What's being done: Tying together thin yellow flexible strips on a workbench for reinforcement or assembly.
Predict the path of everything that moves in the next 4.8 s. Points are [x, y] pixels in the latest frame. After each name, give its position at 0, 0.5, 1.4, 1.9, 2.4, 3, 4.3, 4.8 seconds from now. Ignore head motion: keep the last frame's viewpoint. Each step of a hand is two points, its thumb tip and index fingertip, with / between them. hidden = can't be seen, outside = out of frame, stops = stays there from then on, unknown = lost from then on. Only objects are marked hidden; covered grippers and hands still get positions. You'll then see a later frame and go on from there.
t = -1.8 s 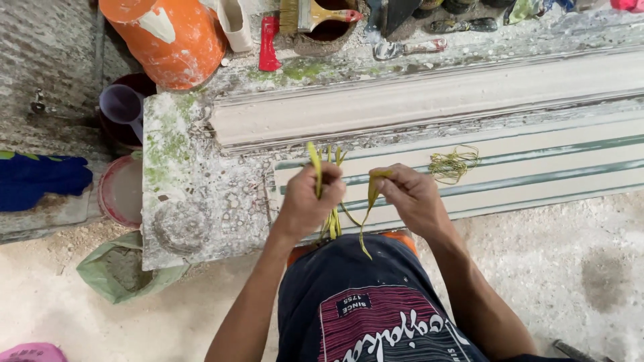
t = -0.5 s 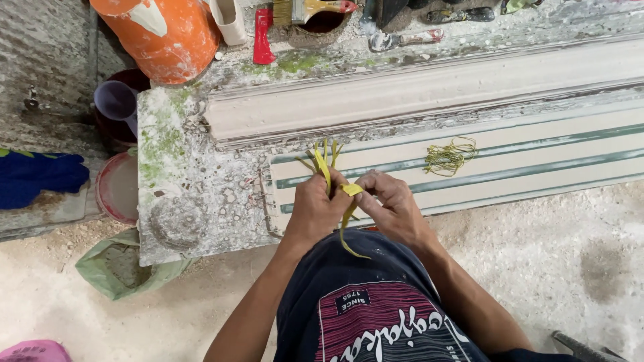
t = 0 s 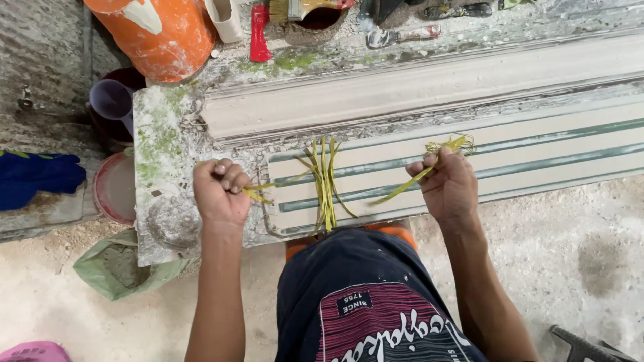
thin yellow strip: [418, 177] [371, 178] [360, 181] [414, 176] [642, 156] [527, 152] [478, 174] [471, 209]
thin yellow strip: [247, 190] [346, 161] [343, 170] [358, 170] [348, 178] [377, 179] [365, 185] [365, 185]
left hand: [215, 161]/[211, 171] [366, 183]/[365, 179] [356, 191]/[352, 189] [372, 165]/[381, 165] [363, 166]/[355, 168] [394, 163]/[364, 152] [488, 209]/[481, 207] [470, 215]/[463, 215]
right hand: [448, 149]/[445, 156] [372, 184]/[372, 182] [364, 194]/[364, 196] [419, 169]/[418, 178] outside [525, 137]/[526, 141] [480, 157]/[480, 160] [481, 206]/[476, 207]

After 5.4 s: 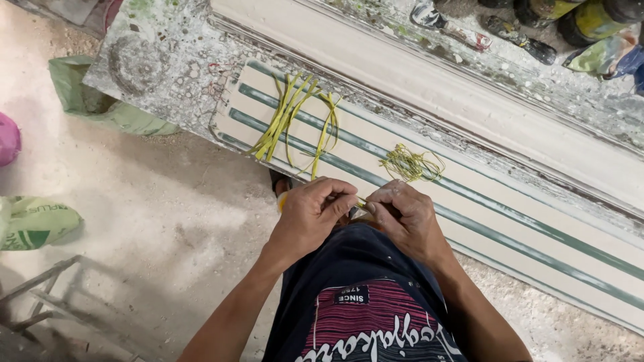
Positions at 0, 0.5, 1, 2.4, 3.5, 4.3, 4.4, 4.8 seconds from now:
thin yellow strip: [360, 203] [312, 205] [266, 207] [230, 170] [319, 145] [382, 168] [387, 164] [377, 155]
left hand: [353, 197]/[358, 192] [300, 208]/[296, 214] [260, 216]/[257, 217] [223, 166]/[230, 156] [313, 134]/[314, 130] [387, 180]/[380, 178] [389, 186]/[379, 173] [370, 148]/[367, 133]
right hand: [369, 206]/[368, 206] [327, 207]/[322, 201] [274, 216]/[277, 216] [227, 166]/[228, 166] [317, 148]/[332, 158] [377, 164]/[388, 162] [379, 159]/[393, 157] [374, 164]/[370, 169]

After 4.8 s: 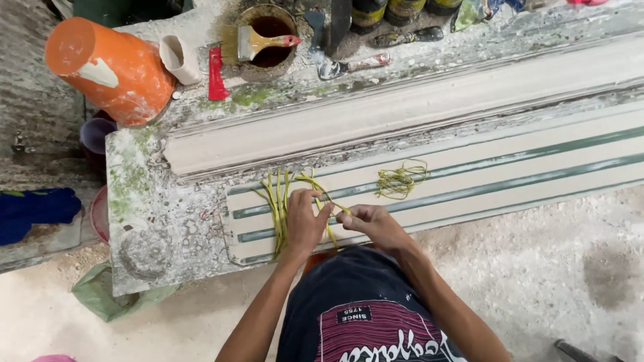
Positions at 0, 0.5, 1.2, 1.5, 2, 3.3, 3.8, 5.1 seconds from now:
thin yellow strip: [339, 207] [339, 202] [341, 198] [353, 202] [334, 199] [386, 186] hidden hidden
thin yellow strip: [319, 187] [319, 187] [319, 187] [319, 187] [319, 187] [319, 187] [328, 201] [362, 218]
left hand: [331, 205]/[321, 196] [325, 198]/[325, 200] [330, 193]/[321, 192] [356, 220]/[352, 223] [327, 193]/[323, 198] [322, 215]/[314, 212] [337, 226]/[331, 224] [341, 223]/[343, 227]
right hand: [340, 219]/[342, 221] [343, 211]/[342, 212] [343, 209]/[344, 208] [343, 191]/[362, 203] [336, 209]/[339, 210] [380, 185]/[390, 189] [329, 199]/[324, 207] [362, 189]/[363, 202]

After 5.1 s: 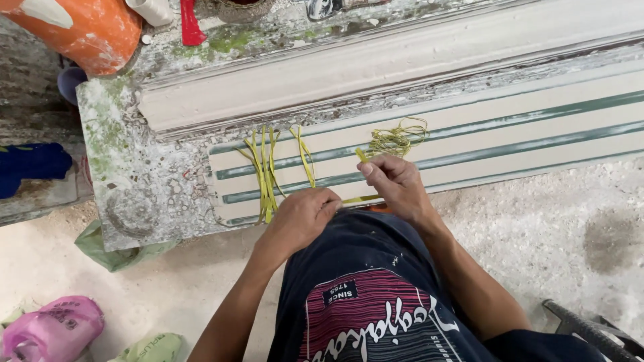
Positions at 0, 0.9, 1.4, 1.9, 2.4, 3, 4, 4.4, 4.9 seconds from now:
thin yellow strip: [362, 191] [340, 192] [340, 187] [340, 193] [346, 202] [344, 197] [336, 204] [338, 186] [363, 178]
left hand: [336, 200]/[339, 203] [342, 190]/[343, 184] [332, 177]/[339, 191] [341, 190]/[333, 192] [343, 193]/[322, 179] [341, 187]/[344, 174] [338, 198]/[333, 195] [326, 177]/[335, 181] [366, 190]/[357, 191]
right hand: [360, 164]/[361, 177] [348, 195]/[345, 193] [345, 186]/[342, 177] [342, 193]/[344, 184] [347, 197]/[344, 196] [349, 186]/[349, 186] [345, 202]/[343, 197] [347, 203]/[336, 194] [353, 168]/[365, 165]

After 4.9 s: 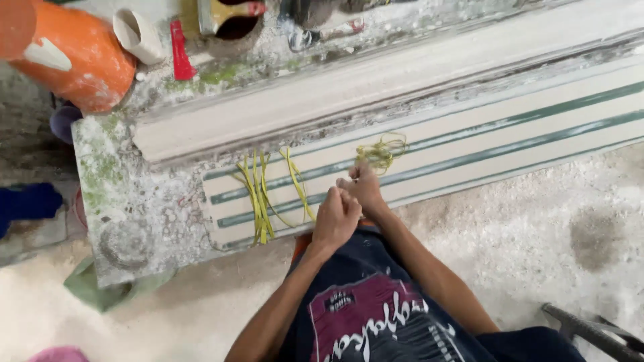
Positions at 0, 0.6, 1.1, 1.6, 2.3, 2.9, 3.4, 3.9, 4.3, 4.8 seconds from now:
thin yellow strip: [349, 184] [335, 192] [332, 188] [327, 189] [337, 191] [367, 163] hidden hidden hidden hidden
thin yellow strip: [296, 173] [296, 173] [296, 173] [296, 173] [296, 173] [296, 173] [310, 182] [320, 195] [316, 179] [316, 186]
left hand: [354, 199]/[346, 201] [328, 193]/[332, 202] [326, 190]/[331, 201] [318, 184]/[321, 188] [330, 187]/[332, 193] [309, 200]/[300, 207] [319, 210]/[315, 214] [311, 199]/[310, 200] [326, 193]/[318, 177] [325, 190]/[329, 188]
right hand: [340, 180]/[352, 177] [337, 197]/[347, 203] [335, 190]/[345, 196] [333, 201]/[336, 203] [342, 193]/[349, 193] [365, 162]/[370, 162] [308, 175]/[307, 190] [341, 171]/[340, 183] [340, 190]/[334, 190] [341, 195]/[336, 195]

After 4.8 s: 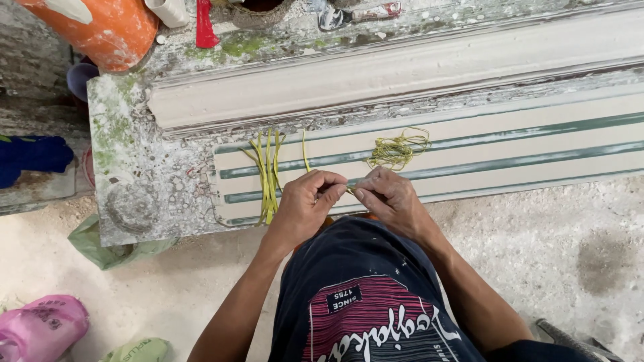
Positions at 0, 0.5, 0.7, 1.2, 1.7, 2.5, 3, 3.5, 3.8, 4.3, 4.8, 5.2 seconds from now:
thin yellow strip: [349, 189] [337, 187] [339, 187] [341, 189] [349, 187] [338, 189] [340, 188] [353, 171] [364, 170] [348, 172] [352, 167] [354, 173]
left hand: [343, 186]/[347, 184] [331, 179]/[332, 195] [342, 183]/[335, 191] [336, 182]/[324, 174] [347, 203]/[333, 178] [334, 195]/[334, 196] [328, 174]/[331, 177] [344, 172]/[343, 177] [370, 191]/[353, 187] [334, 171]/[333, 177] stops
right hand: [359, 193]/[353, 192] [340, 201]/[340, 194] [344, 193]/[344, 189] [345, 191]/[344, 191] [348, 182]/[350, 184] [348, 191]/[345, 188] [338, 204]/[348, 205] [350, 169]/[358, 171] [351, 166]/[365, 160] [349, 183]/[350, 184] [350, 181]/[356, 185] [358, 180]/[358, 182]

